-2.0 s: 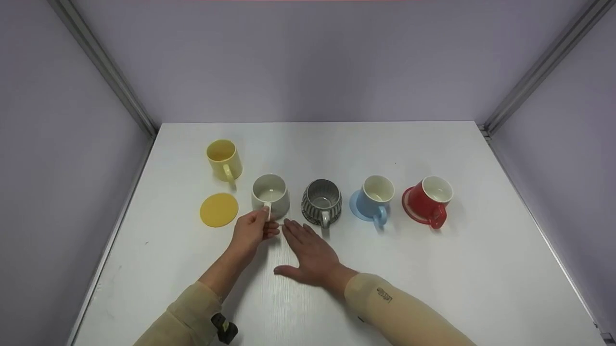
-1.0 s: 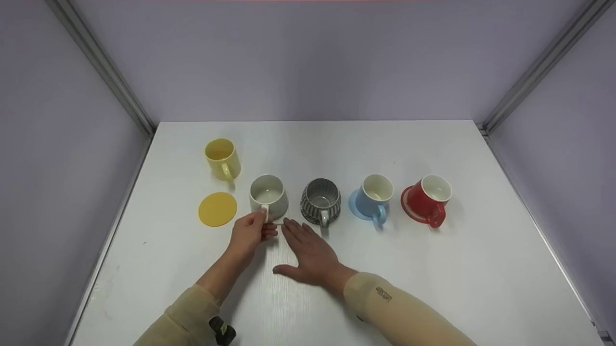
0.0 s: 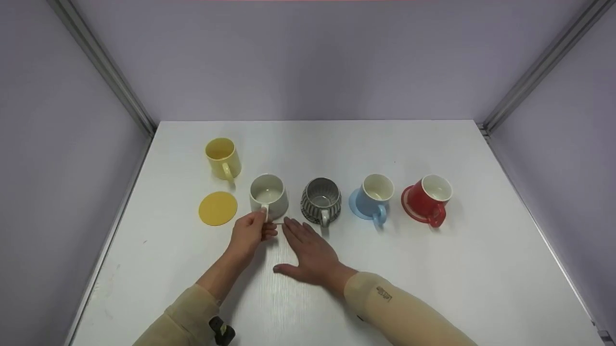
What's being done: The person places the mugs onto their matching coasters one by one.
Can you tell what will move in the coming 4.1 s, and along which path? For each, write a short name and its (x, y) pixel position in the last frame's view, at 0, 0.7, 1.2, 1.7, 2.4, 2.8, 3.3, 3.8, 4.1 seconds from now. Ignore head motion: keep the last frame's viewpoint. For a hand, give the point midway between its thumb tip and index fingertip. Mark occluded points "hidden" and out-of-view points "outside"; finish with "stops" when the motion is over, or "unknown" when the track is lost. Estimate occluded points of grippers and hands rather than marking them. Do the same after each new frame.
left hand: (267, 216) (266, 216) (266, 215) (261, 214) (222, 198) (213, 187) (212, 176) stops

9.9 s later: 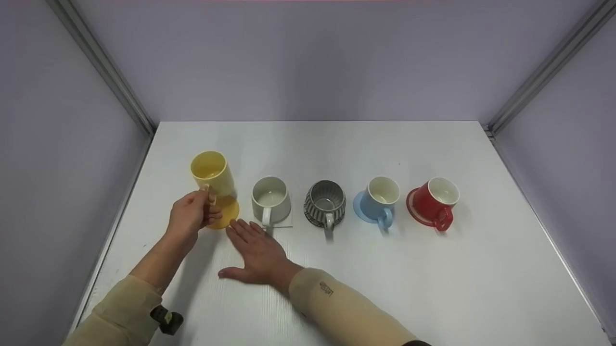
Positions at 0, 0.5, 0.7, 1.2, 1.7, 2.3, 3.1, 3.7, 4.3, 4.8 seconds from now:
yellow mug: (213, 174) (210, 181) (209, 182) (209, 187) (208, 192) (210, 195) (211, 197) stops
left hand: (208, 194) (207, 202) (207, 203) (206, 209) (205, 212) (207, 216) (207, 218) (207, 219) stops

